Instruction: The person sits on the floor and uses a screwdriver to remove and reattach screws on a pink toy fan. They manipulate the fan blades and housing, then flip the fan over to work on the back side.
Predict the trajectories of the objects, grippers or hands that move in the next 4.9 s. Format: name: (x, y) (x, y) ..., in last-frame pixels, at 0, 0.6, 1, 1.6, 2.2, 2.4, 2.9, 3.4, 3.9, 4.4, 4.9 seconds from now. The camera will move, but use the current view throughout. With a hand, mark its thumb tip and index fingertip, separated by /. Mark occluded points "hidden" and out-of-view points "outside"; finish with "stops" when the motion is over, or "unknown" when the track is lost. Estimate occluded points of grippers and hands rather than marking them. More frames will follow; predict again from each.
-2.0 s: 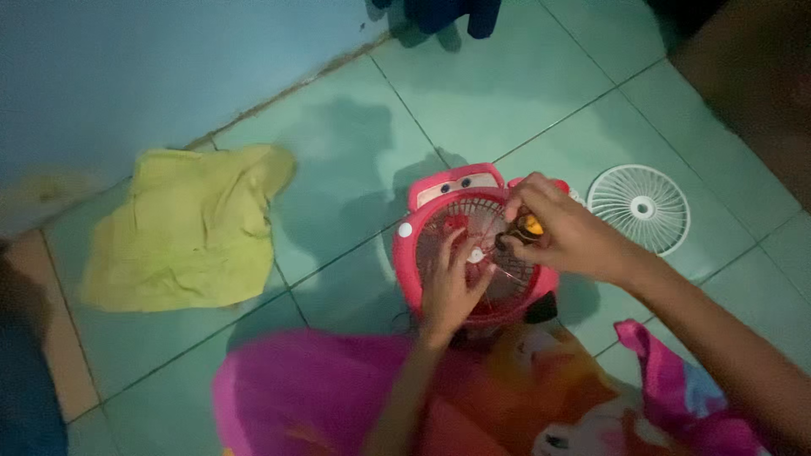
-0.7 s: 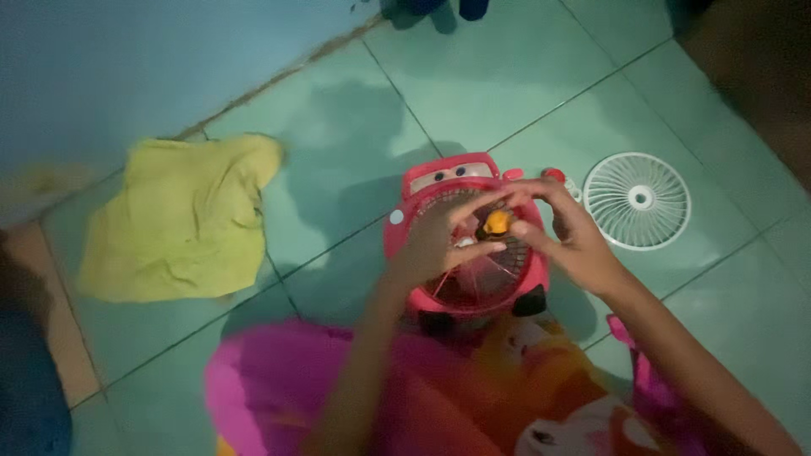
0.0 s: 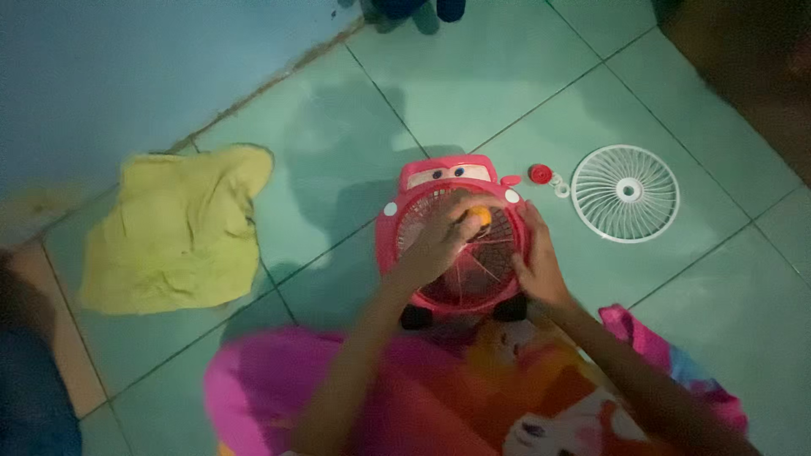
black and yellow screwdriver: (478, 219) (484, 227) (479, 226) (493, 223) (484, 232) (482, 232) (479, 233) (495, 225) (468, 222) (460, 222) (482, 215)
left hand: (479, 221)/(497, 204) (481, 223)/(506, 216) (498, 238)/(494, 221) (501, 232)/(510, 205) (504, 244)/(482, 206) (494, 226)/(502, 206) (503, 242)/(480, 219) (497, 229)/(511, 210) (486, 222)/(485, 210) (477, 229)/(477, 205) (490, 225)/(497, 200)

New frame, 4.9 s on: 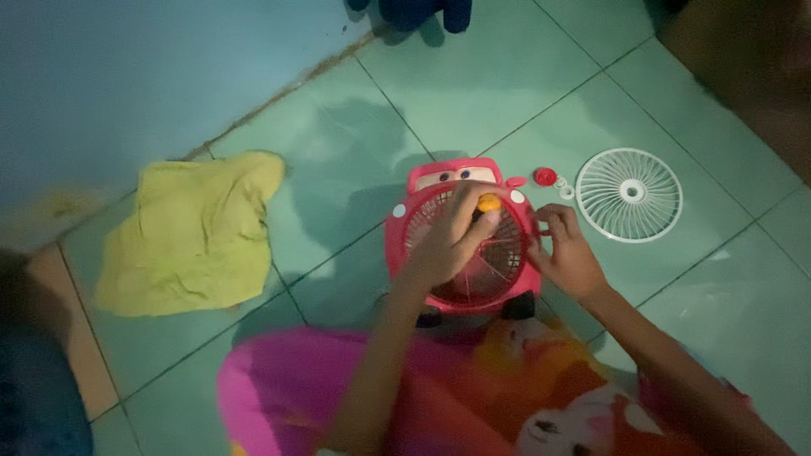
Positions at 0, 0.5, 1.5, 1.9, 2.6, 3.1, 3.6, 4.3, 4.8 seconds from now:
black and yellow screwdriver: (487, 206) (484, 206) (482, 245) (470, 222) (470, 210) (489, 228) (497, 215) (509, 231) (497, 229)
left hand: (495, 215)/(501, 192) (494, 214)/(504, 196) (495, 263)/(487, 234) (478, 228)/(487, 210) (467, 212)/(482, 186) (513, 239)/(487, 205) (496, 227)/(494, 191) (424, 246)/(417, 262) (435, 254)/(427, 264)
right hand: (529, 246)/(535, 212) (520, 255)/(530, 225) (518, 251)/(536, 218) (520, 256)/(534, 218) (520, 253)/(533, 220) (517, 254)/(533, 218) (497, 246)/(505, 190) (502, 233)/(514, 205) (488, 239)/(503, 191)

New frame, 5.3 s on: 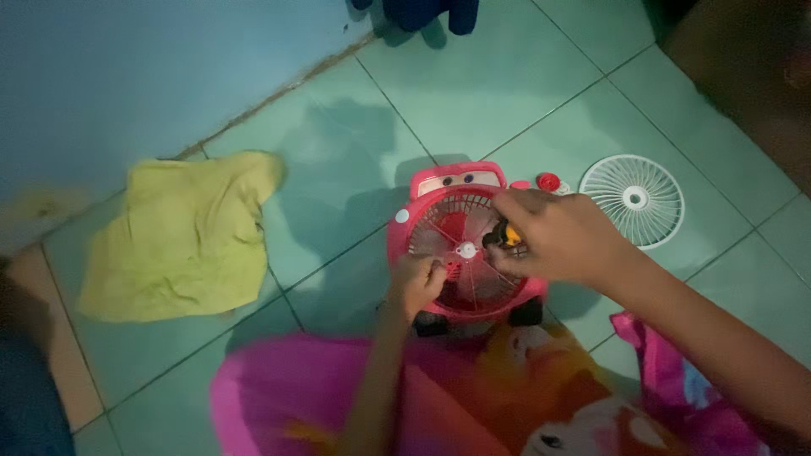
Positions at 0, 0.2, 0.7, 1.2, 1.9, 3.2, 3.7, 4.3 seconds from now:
black and yellow screwdriver: (504, 237) (509, 227) (505, 228) (509, 223) (519, 231) (519, 232) (502, 231) (529, 224)
left hand: (440, 263)/(435, 269) (435, 264)/(429, 270) (437, 259)/(431, 266) (434, 258)/(437, 258) (436, 262)/(436, 263) (471, 257)/(460, 235) (476, 257)/(466, 241) (475, 257)/(468, 233)
right hand: (490, 251)/(501, 205) (492, 237)/(501, 191) (497, 229)/(524, 201) (495, 232)/(503, 195) (508, 244)/(517, 196) (510, 238)/(514, 206) (488, 249)/(508, 206) (519, 232)/(532, 201)

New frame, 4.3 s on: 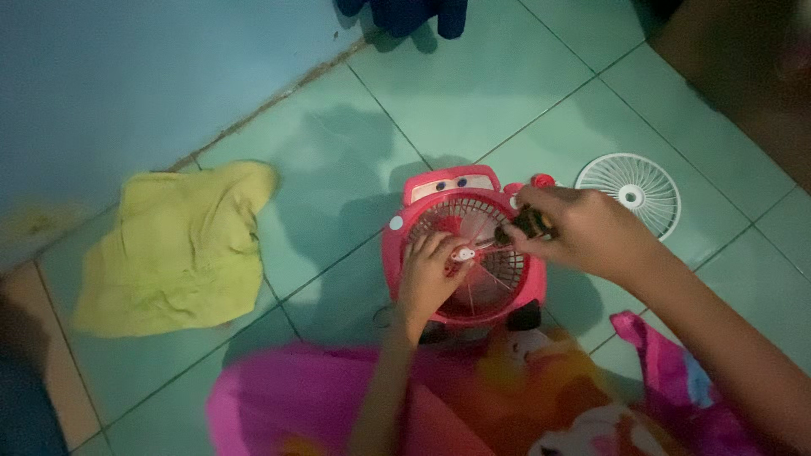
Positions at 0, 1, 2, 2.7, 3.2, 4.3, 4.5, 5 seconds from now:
black and yellow screwdriver: (522, 228) (575, 222) (563, 259) (592, 258) (590, 275) (601, 278) stops
tiny metal screw: hidden hidden hidden hidden hidden (503, 304) (502, 303) (519, 286)
left hand: (471, 262)/(463, 239) (462, 250)/(464, 240) (467, 264)/(471, 253) (481, 267)/(484, 259) (490, 288)/(479, 276) (494, 310)/(489, 301) (493, 314)/(496, 303) (506, 300)/(512, 290)
right hand: (512, 237)/(524, 205) (601, 199)/(598, 203) (597, 244)/(591, 251) (621, 242)/(614, 252) (590, 293)/(596, 274) (509, 302)/(506, 306) (509, 309)/(500, 306) (525, 292)/(513, 288)

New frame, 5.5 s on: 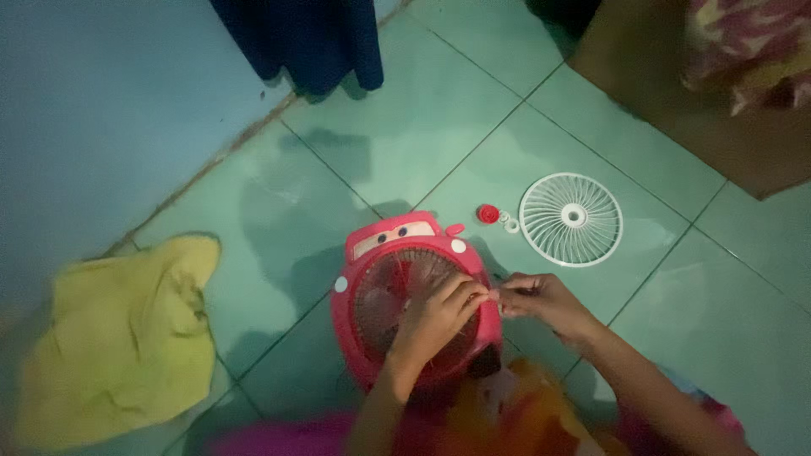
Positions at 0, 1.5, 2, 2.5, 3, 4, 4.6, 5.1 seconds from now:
black and yellow screwdriver: (562, 299) (562, 299) (562, 299) (562, 299) (562, 299) (556, 293) (507, 269) (437, 287)
tiny metal screw: (494, 294) (531, 244) hidden hidden hidden (510, 251) hidden hidden
left hand: (485, 301)/(479, 290) (465, 295)/(462, 285) (463, 280)/(459, 271) (458, 277)/(463, 266) (448, 274)/(456, 261) (389, 320)/(386, 310) (372, 311)/(322, 305) (366, 322)/(336, 298)
right hand: (500, 294)/(495, 299) (538, 247)/(534, 244) (532, 226)/(539, 224) (525, 219)/(528, 216) (526, 221)/(532, 218) (560, 305)/(554, 283) (515, 272)/(516, 248) (436, 292)/(446, 258)

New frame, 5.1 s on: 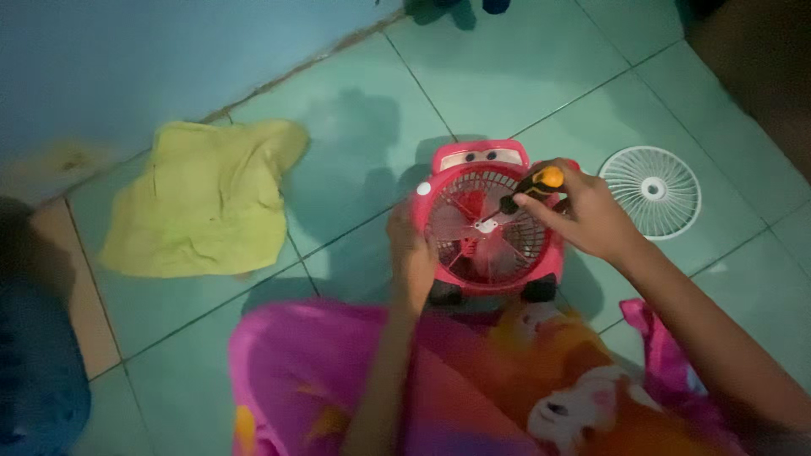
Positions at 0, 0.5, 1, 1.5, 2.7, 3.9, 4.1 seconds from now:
black and yellow screwdriver: (532, 189) (518, 192) (522, 190) (514, 192) hidden (493, 185) (497, 189)
left hand: (431, 228)/(413, 196) (436, 232)/(418, 206) (432, 229)/(418, 208) (432, 229)/(418, 207) (431, 235)/(405, 213) stops
right hand: (521, 201)/(535, 175) (507, 208)/(521, 173) (510, 207)/(524, 176) (502, 211)/(516, 182) (474, 221)/(446, 190) (483, 190)/(485, 161) (482, 200)/(495, 165)

